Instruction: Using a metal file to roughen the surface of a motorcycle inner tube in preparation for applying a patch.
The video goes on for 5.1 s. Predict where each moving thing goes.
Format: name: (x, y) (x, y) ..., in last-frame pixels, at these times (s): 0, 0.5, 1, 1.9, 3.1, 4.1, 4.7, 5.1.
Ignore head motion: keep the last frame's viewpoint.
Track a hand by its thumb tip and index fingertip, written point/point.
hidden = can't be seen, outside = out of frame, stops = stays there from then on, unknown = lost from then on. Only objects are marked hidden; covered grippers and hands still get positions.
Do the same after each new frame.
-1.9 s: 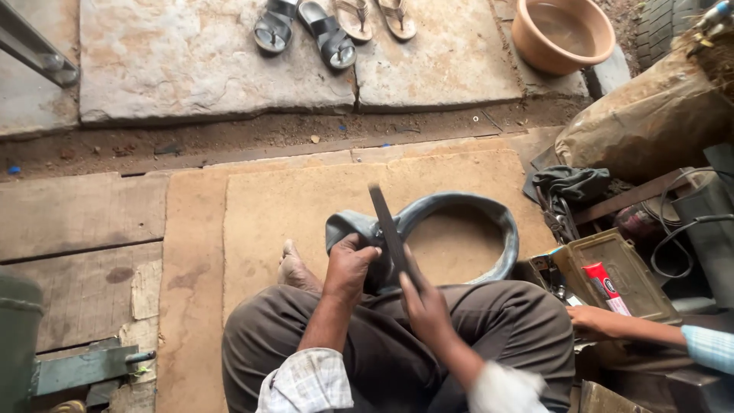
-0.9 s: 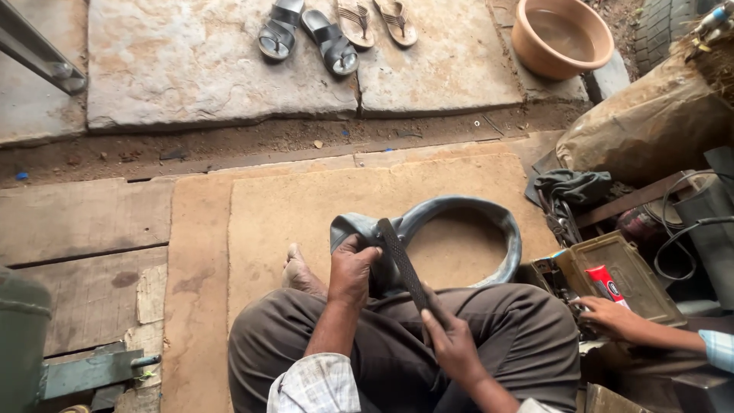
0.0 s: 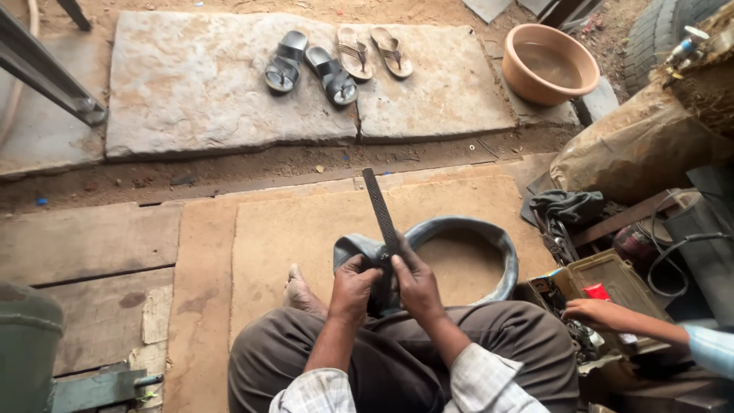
long flat metal file: (384, 218) (381, 228) (386, 252) (403, 266) (399, 262) (383, 217) (380, 223) (398, 273)
right hand: (395, 260)/(396, 233) (394, 270)/(395, 242) (402, 288)/(402, 260) (420, 305)/(419, 278) (412, 295)/(412, 266) (395, 250)/(396, 226) (391, 258)/(393, 233) (410, 314)/(412, 284)

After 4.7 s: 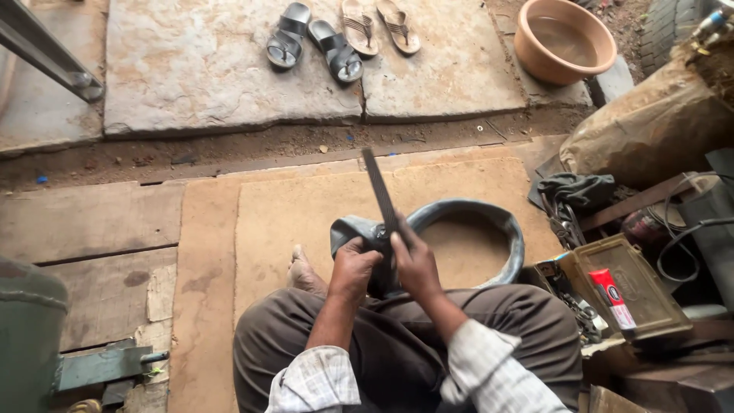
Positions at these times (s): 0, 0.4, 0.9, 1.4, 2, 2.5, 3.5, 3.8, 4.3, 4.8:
long flat metal file: (384, 204) (401, 255) (402, 272) (403, 262) (404, 267) (398, 224) (385, 194) (411, 268) (407, 245) (404, 212)
right hand: (395, 240)/(397, 214) (412, 296)/(415, 267) (417, 307)/(418, 276) (412, 294)/(413, 264) (420, 304)/(421, 279) (414, 267)/(415, 238) (395, 229)/(398, 205) (429, 309)/(428, 278) (426, 288)/(425, 257) (416, 250)/(417, 222)

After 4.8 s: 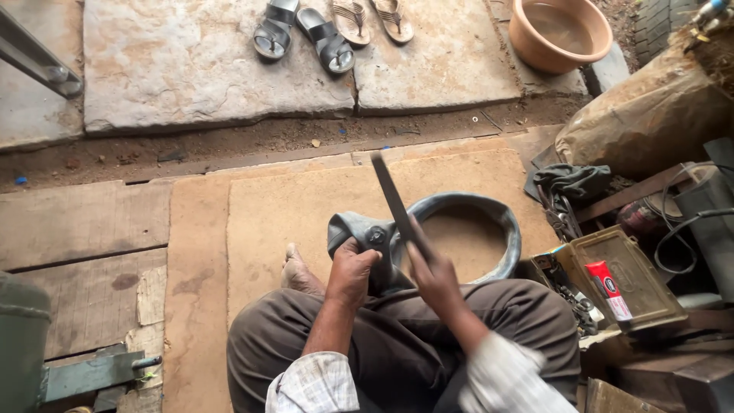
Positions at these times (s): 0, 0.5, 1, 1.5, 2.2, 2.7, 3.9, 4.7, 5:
long flat metal file: (398, 209) (384, 194) (382, 195) (391, 229) (386, 193) (379, 223) (385, 199) (402, 233) (391, 210)
right hand: (410, 248)/(411, 218) (396, 234)/(397, 206) (396, 233)/(398, 205) (405, 266)/(405, 236) (396, 229)/(396, 203) (395, 259)/(394, 228) (399, 233)/(400, 205) (418, 273)/(416, 243) (403, 248)/(405, 218)

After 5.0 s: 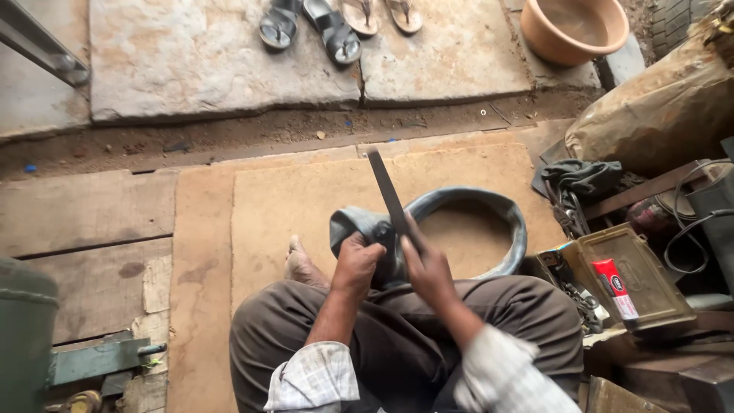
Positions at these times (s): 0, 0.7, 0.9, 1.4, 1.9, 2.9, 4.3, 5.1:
long flat metal file: (393, 204) (385, 188) (410, 249) (405, 212) (381, 189) (388, 225) (407, 298) (407, 298)
grey rubber inner tube: (416, 209) (418, 207) (416, 208) (421, 207) (420, 209) (416, 211) (410, 213) (401, 216)
left hand: (384, 247)/(391, 234) (380, 243)/(384, 226) (378, 242)/(382, 226) (380, 246)/(384, 226) (380, 243)/(383, 226) (383, 245)/(389, 231) (362, 221)/(378, 224) (376, 226)/(385, 238)
right hand: (405, 242)/(407, 212) (394, 228)/(396, 201) (423, 283)/(423, 251) (418, 251)/(418, 221) (392, 224)/(394, 195) (402, 263)/(404, 232) (415, 278)/(421, 273) (391, 246)/(393, 239)

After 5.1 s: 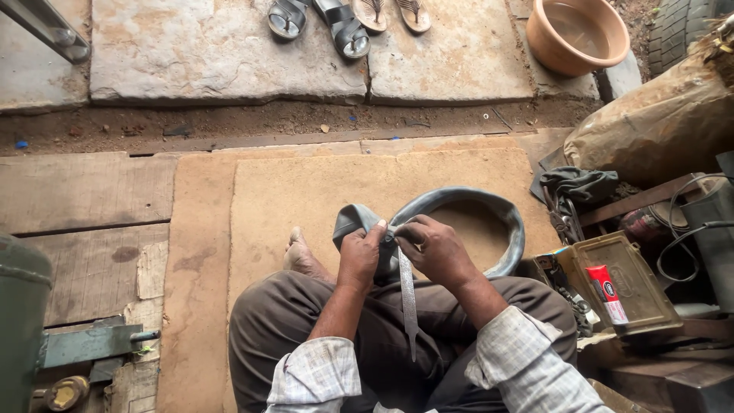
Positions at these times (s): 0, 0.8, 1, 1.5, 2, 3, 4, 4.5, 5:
long flat metal file: (408, 298) (408, 298) (408, 298) (433, 267) (415, 231) (413, 208) (395, 188) (398, 212) (411, 238)
grey rubber inner tube: (407, 212) (411, 210) (414, 209) (424, 206) (424, 206) (425, 206) (425, 204) (420, 207) (416, 207)
left hand: (381, 222)/(389, 234) (384, 221)/(393, 231) (378, 217)/(391, 226) (365, 216)/(381, 217) (376, 227)/(377, 224) (386, 242)/(390, 224) (388, 239)/(393, 225) (388, 241)/(394, 228) (385, 241)/(390, 223)
right hand: (397, 241)/(400, 234) (428, 207)/(420, 224) (435, 225)/(428, 230) (422, 260)/(424, 248) (420, 275)/(410, 263) (420, 256)/(422, 224) (402, 230)/(403, 201) (407, 254)/(407, 224) (425, 288)/(425, 258)

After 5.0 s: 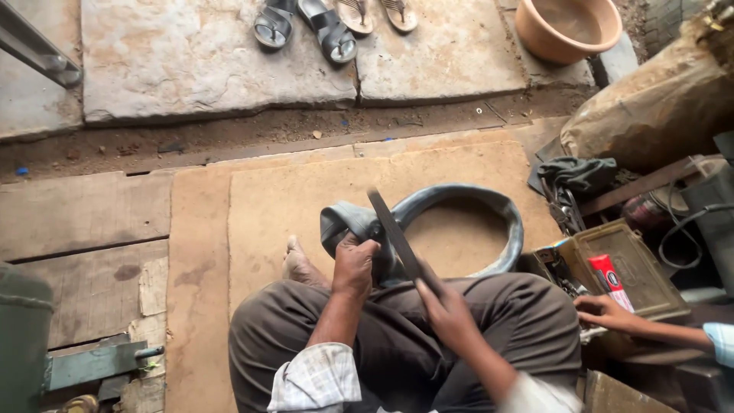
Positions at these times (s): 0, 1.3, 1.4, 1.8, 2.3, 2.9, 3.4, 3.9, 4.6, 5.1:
long flat metal file: (399, 241) (378, 195) (381, 180) (390, 223) (407, 250) (398, 246) (403, 249) (398, 201) (403, 221) (397, 215)
grey rubber inner tube: (407, 208) (413, 206) (415, 202) (410, 207) (408, 208) (406, 208) (408, 208) (418, 206) (418, 201) (411, 192)
left hand: (379, 244)/(382, 226) (380, 245)/(385, 233) (383, 244)/(387, 229) (380, 243)/(385, 230) (379, 244)/(383, 225) (375, 239)/(381, 217) (372, 236)/(374, 218) (378, 241)/(382, 227) (361, 215)/(377, 214) (358, 212)/(378, 212)
right hand: (420, 289)/(419, 258) (396, 238)/(395, 207) (395, 224)/(395, 197) (410, 267)/(408, 237) (429, 294)/(427, 265) (421, 290)/(419, 261) (429, 294)/(425, 264) (417, 244)/(413, 227) (427, 265)/(416, 264) (419, 255)/(415, 269)

